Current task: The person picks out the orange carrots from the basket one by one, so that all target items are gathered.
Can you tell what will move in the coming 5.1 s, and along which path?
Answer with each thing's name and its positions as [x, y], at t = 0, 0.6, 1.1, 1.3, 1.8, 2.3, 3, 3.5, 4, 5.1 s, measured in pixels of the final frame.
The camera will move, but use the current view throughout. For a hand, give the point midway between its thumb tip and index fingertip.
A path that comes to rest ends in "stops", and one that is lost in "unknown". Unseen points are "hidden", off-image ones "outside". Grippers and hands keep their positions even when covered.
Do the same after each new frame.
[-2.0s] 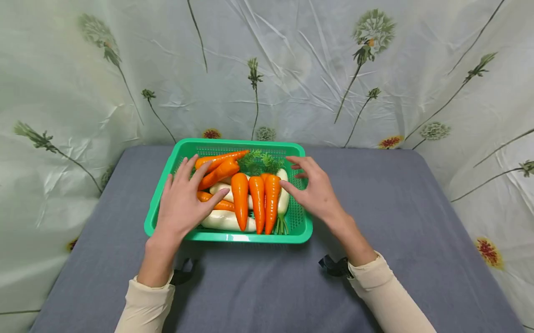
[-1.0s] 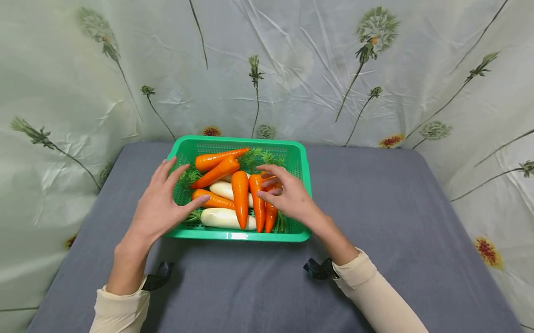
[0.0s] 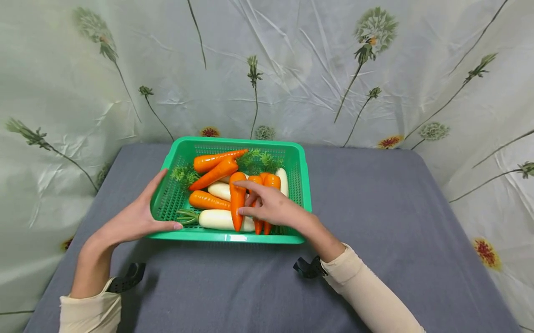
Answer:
orange carrot: [238, 198] [238, 198] [244, 194] [248, 193] [257, 185] [267, 179] [280, 172] [293, 163] [310, 168] [317, 183]
orange carrot: [216, 173] [216, 173] [216, 173] [216, 173] [225, 167] [234, 162] [251, 161] [262, 149] [268, 151] [274, 158]
right hand: [232, 199] [229, 209] [237, 207] [241, 205] [253, 197] [264, 191] [278, 186] [288, 179] [307, 183] [314, 192]

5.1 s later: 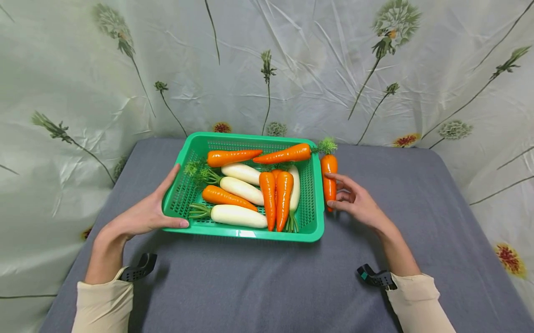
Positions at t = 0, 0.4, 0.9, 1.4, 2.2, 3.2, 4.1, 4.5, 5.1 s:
right hand: [326, 190] [329, 191] [328, 192] [327, 194] [326, 193] [330, 170] [308, 157] [299, 154] [290, 152]

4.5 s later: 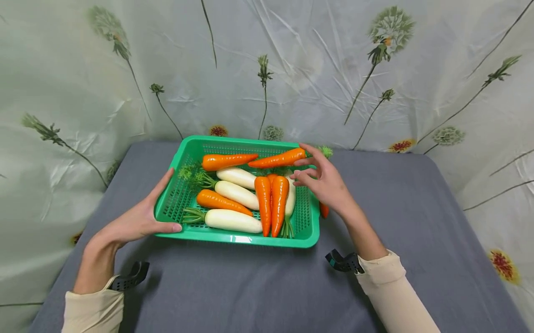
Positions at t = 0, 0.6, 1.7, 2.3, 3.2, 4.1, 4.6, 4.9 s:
orange carrot: [281, 159] [279, 159] [280, 163] [295, 167] [318, 167] [340, 176] [342, 184] [341, 189]
right hand: [295, 159] [286, 156] [281, 154] [292, 156] [313, 155] [340, 163] [342, 171] [339, 176]

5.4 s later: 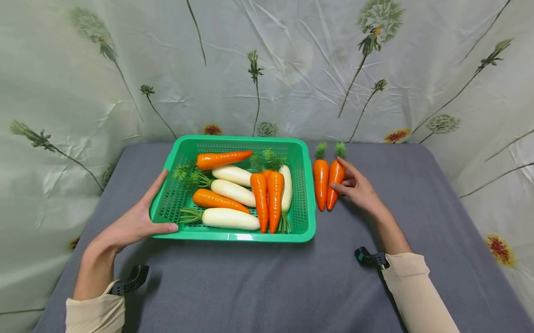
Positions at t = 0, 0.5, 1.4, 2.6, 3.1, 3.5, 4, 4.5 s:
right hand: [334, 171] [338, 170] [336, 163] [308, 161] [296, 161] [287, 166] [275, 174] [276, 174]

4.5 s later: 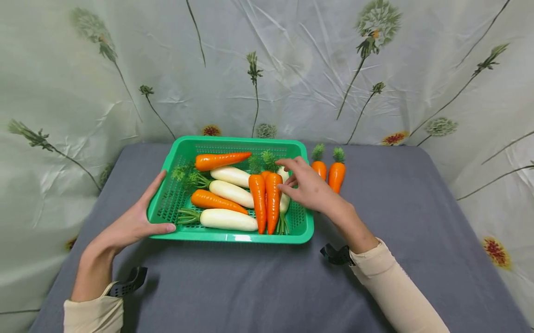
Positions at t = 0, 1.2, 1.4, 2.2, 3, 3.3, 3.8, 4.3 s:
orange carrot: [273, 200] [268, 200] [265, 199] [273, 180] [294, 172] [304, 169] [320, 167] [332, 172]
right hand: [274, 176] [258, 191] [254, 194] [263, 174] [289, 163] [300, 161] [319, 158] [331, 162]

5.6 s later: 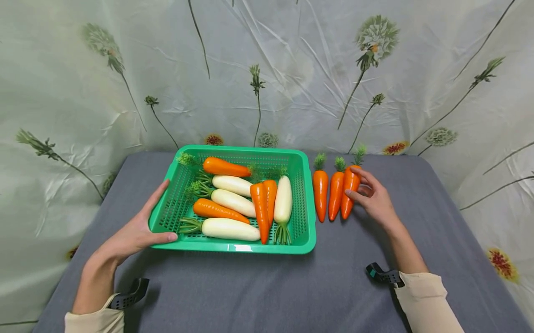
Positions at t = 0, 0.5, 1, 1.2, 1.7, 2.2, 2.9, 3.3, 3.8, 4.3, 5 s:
orange carrot: [350, 189] [351, 194] [349, 194] [347, 193] [347, 193] [348, 193] [361, 202] stops
right hand: [348, 180] [349, 186] [348, 186] [349, 186] [353, 185] [354, 183] [341, 177] [324, 176] [305, 177] [284, 180] [264, 183]

